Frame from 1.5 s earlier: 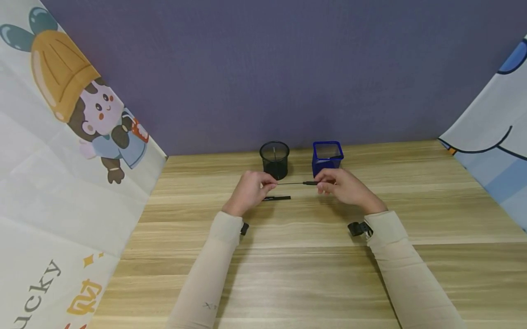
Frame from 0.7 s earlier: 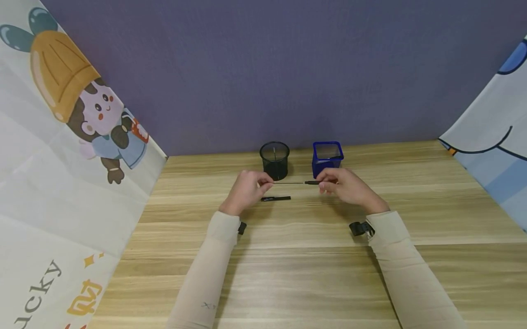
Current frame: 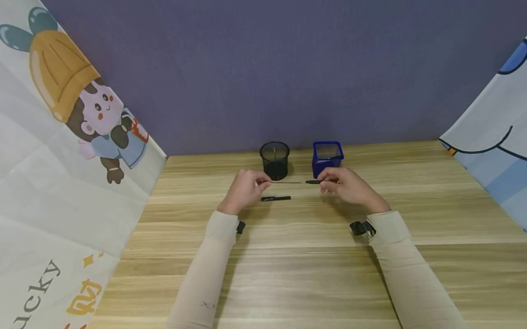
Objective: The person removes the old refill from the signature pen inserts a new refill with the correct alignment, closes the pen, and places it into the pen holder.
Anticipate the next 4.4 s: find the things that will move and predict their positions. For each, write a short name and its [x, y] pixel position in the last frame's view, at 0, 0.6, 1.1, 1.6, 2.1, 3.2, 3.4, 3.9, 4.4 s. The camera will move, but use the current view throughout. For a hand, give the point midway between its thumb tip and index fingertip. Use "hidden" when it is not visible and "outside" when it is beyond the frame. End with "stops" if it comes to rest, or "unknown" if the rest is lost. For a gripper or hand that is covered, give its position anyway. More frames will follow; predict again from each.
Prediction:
thin pen refill: [284, 183] [281, 185] [278, 189] stops
left hand: [273, 185] [270, 186] [266, 189] [265, 193] [264, 193] [264, 182] [264, 176] [272, 155] [271, 151]

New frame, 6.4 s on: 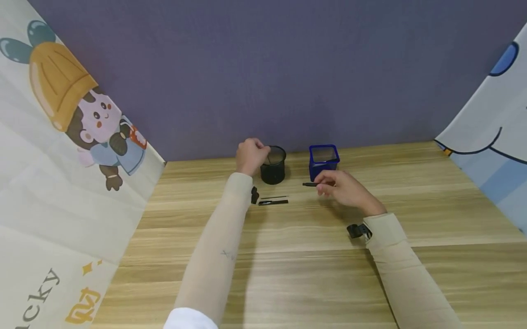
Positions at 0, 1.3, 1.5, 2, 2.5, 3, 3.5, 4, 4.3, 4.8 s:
thin pen refill: [269, 156] [268, 164] [271, 172] [272, 177] [277, 180] [280, 181] [283, 181] stops
left hand: [269, 150] [256, 171] [259, 178] [261, 182] [266, 183] [268, 184] [271, 185] stops

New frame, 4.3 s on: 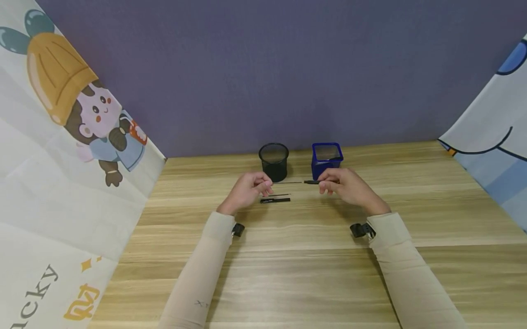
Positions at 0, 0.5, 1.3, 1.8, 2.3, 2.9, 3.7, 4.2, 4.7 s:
left hand: [273, 186] [274, 186] [276, 187] [277, 187] [279, 188] [280, 188] [281, 189] [282, 190] [285, 191]

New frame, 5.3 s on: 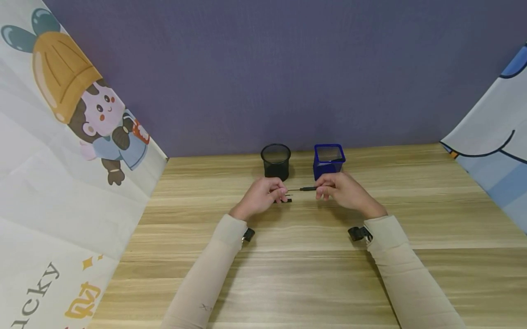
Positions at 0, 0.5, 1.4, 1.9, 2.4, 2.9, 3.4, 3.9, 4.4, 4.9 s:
black pen barrel with clip: [287, 200] [287, 200] [287, 200] [287, 200] [279, 201] [280, 203] [282, 198] [278, 189] stops
left hand: [289, 193] [290, 194] [291, 191] [279, 195] [275, 204] [275, 206] [277, 203] [273, 193] stops

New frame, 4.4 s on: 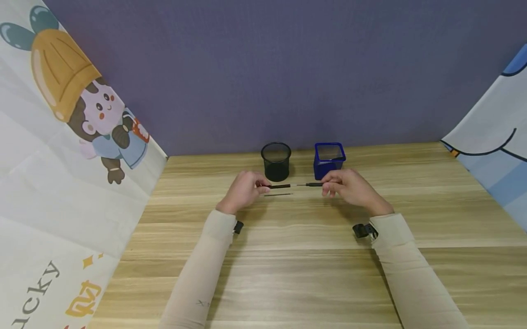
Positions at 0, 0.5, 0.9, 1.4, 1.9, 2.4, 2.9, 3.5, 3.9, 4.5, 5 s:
black pen barrel with clip: [278, 186] [278, 186] [282, 187] [286, 188] stops
left hand: [272, 190] [273, 189] [277, 189] [280, 190] stops

